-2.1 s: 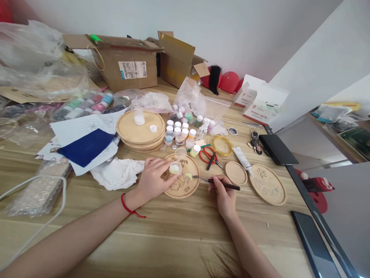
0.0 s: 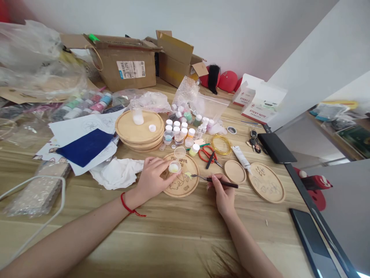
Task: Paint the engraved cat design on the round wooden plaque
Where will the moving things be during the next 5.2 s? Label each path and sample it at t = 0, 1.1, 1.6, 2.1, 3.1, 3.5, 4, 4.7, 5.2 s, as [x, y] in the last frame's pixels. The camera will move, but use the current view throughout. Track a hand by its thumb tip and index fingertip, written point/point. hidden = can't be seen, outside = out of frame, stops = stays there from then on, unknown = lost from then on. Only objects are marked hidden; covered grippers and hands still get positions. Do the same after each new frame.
black-handled palette knife: [216, 181] [213, 180] [212, 179] [212, 179] [202, 189] [203, 188] [203, 188] [206, 183] [212, 178]
small clear cup of pale yellow paint: [173, 167] [173, 168] [174, 168] [174, 168] [179, 175] [178, 175] [178, 174] [177, 173] [174, 168]
left hand: [178, 171]/[175, 164] [178, 171]/[175, 164] [178, 172]/[175, 165] [177, 172]/[175, 165] [180, 180]/[182, 170] [181, 179]/[182, 169] [181, 179]/[180, 169] [179, 176]/[179, 168] [177, 172]/[176, 165]
right hand: [213, 176]/[210, 181] [210, 176]/[207, 180] [209, 176]/[206, 178] [209, 176]/[206, 178] [195, 188]/[190, 186] [200, 184]/[191, 182] [198, 186]/[190, 184] [207, 178]/[198, 177] [206, 177]/[204, 176]

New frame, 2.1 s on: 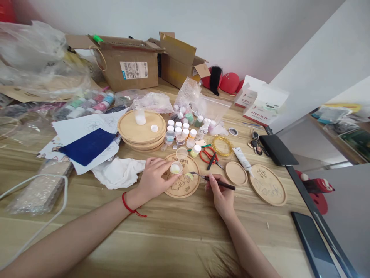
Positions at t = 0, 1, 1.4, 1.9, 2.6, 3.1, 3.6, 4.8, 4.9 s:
black-handled palette knife: [213, 181] [203, 191] [205, 189] [204, 189] [207, 184] [213, 180] [211, 180] [202, 188] [202, 188]
small clear cup of pale yellow paint: [175, 168] [180, 176] [180, 176] [180, 175] [179, 174] [176, 169] [175, 169] [179, 176] [179, 176]
left hand: [179, 173]/[177, 165] [181, 180]/[184, 170] [183, 180]/[183, 170] [182, 179]/[181, 169] [181, 177]/[181, 168] [179, 172]/[177, 165] [179, 173]/[178, 165] [183, 180]/[183, 170] [183, 179]/[183, 170]
right hand: [210, 177]/[207, 179] [196, 189]/[191, 187] [201, 185]/[192, 183] [199, 187]/[192, 185] [209, 180]/[200, 178] [207, 178]/[206, 177] [205, 180]/[203, 177] [198, 187]/[194, 185] [197, 188]/[193, 186]

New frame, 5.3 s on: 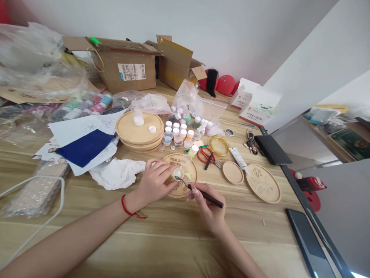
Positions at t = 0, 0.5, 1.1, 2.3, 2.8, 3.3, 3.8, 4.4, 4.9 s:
black-handled palette knife: [199, 192] [216, 177] [209, 181] [208, 182] [208, 182] [214, 190] [200, 190] [197, 190] [203, 188]
right hand: [194, 191]/[190, 187] [216, 173]/[208, 173] [205, 178]/[200, 177] [205, 180]/[200, 178] [205, 180]/[201, 179] [211, 187]/[204, 186] [195, 190]/[191, 187] [193, 192]/[189, 187] [202, 184]/[195, 185]

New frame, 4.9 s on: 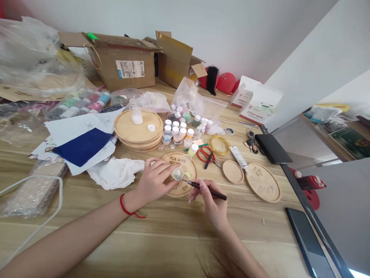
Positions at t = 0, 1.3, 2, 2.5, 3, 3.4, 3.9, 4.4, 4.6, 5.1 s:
black-handled palette knife: [203, 188] [207, 182] [213, 186] [197, 192] [202, 188] [213, 179] [208, 181] stops
right hand: [201, 184]/[194, 185] [202, 182]/[199, 181] [209, 185]/[203, 182] [193, 193]/[188, 188] [202, 186]/[194, 185] [214, 175]/[205, 176] [206, 178]/[200, 178] stops

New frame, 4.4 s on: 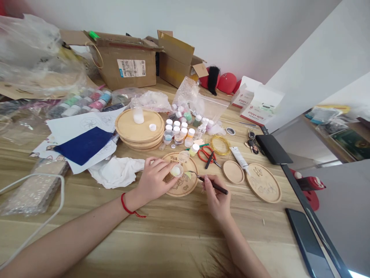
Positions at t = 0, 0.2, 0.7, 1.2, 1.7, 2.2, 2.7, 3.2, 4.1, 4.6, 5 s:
black-handled palette knife: [209, 181] [209, 182] [208, 182] [213, 184] [215, 184] [202, 190] [205, 192] [222, 180] [215, 180] [212, 177] [208, 173]
small clear cup of pale yellow paint: [176, 171] [176, 171] [176, 171] [176, 171] [176, 171] [180, 177] [179, 175] [177, 173] stops
left hand: [178, 174]/[177, 166] [178, 174]/[178, 166] [178, 174]/[178, 167] [179, 174]/[178, 167] [179, 174]/[179, 167] [181, 181]/[184, 172] [181, 180]/[181, 170] [180, 176]/[178, 168] stops
right hand: [206, 179]/[201, 178] [207, 179]/[202, 178] [207, 180]/[201, 178] [211, 180]/[206, 180] [214, 181]/[208, 181] [199, 189]/[192, 190] [202, 189]/[195, 189] [221, 172]/[214, 177] [212, 173]/[207, 177] [209, 171]/[205, 176] [202, 172]/[203, 171]

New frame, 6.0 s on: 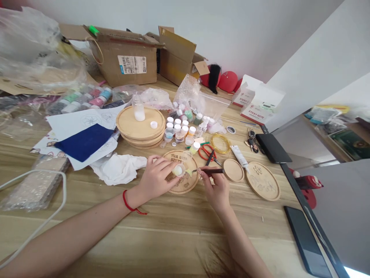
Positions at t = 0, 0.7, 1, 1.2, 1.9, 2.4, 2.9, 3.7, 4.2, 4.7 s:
black-handled palette knife: [207, 171] [207, 172] [207, 172] [207, 172] [210, 172] [218, 177] [213, 176] stops
right hand: [203, 172]/[199, 171] [203, 173]/[199, 172] [204, 173]/[199, 172] [203, 173]/[200, 172] [204, 173]/[202, 171] [210, 174]/[210, 175] [207, 173]/[207, 175] stops

